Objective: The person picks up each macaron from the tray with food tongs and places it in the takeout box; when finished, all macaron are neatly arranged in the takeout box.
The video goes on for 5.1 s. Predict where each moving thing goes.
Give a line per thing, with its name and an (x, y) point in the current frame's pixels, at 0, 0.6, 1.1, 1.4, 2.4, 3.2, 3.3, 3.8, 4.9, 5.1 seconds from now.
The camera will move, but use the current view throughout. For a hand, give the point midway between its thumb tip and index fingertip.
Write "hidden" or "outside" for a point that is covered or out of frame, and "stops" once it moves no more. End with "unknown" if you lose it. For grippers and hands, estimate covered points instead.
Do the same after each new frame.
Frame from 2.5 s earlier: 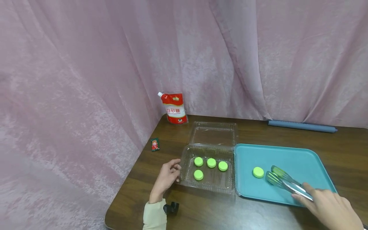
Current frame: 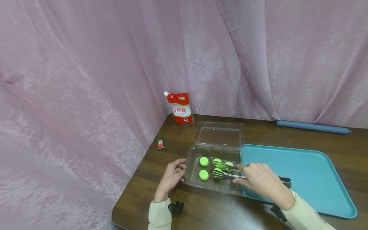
metal food tongs: (243, 174) (240, 174) (245, 177) (254, 179) (292, 184) (295, 188) (295, 188) (290, 184) (267, 175) (263, 173)
green macaron: (265, 173) (265, 173) (265, 173) (265, 173) (265, 173) (265, 172) (265, 172) (258, 167) (235, 165) (232, 167)
right hand: (233, 173) (232, 179) (236, 176) (245, 179) (281, 181) (286, 186) (286, 186) (280, 181) (256, 173) (253, 172)

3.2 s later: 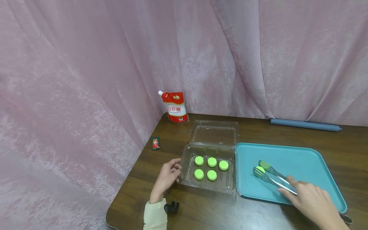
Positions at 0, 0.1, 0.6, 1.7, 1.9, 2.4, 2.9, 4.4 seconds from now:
metal food tongs: (289, 185) (289, 185) (283, 181) (261, 173) (258, 172) (252, 170) (247, 170) (276, 154)
green macaron: (259, 171) (259, 171) (253, 166) (229, 164) (227, 166) (224, 172) (223, 175) (223, 177)
right hand: (280, 183) (279, 183) (274, 179) (250, 171) (247, 170) (242, 174) (239, 177) (267, 151)

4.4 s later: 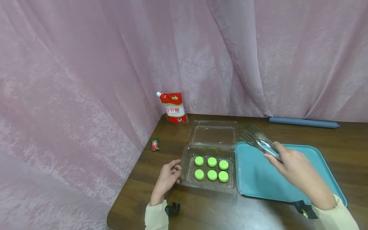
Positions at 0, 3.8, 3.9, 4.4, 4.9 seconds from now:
metal food tongs: (275, 152) (347, 177) stops
right hand: (267, 150) (337, 154) (330, 151) (282, 139) (248, 135)

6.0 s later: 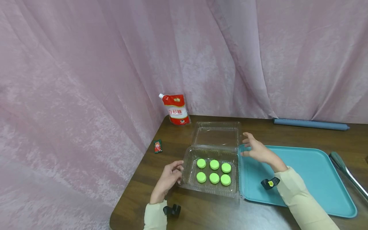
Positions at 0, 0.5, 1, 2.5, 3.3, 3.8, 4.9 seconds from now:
clear plastic hinged takeout box: (213, 159) (213, 155) (213, 155) (210, 168) (212, 169) (211, 169) hidden
left hand: (181, 167) (181, 168) (181, 168) (175, 165) (178, 174) (179, 175) unknown
right hand: (239, 142) (241, 139) (240, 139) (240, 167) (240, 178) (239, 196) unknown

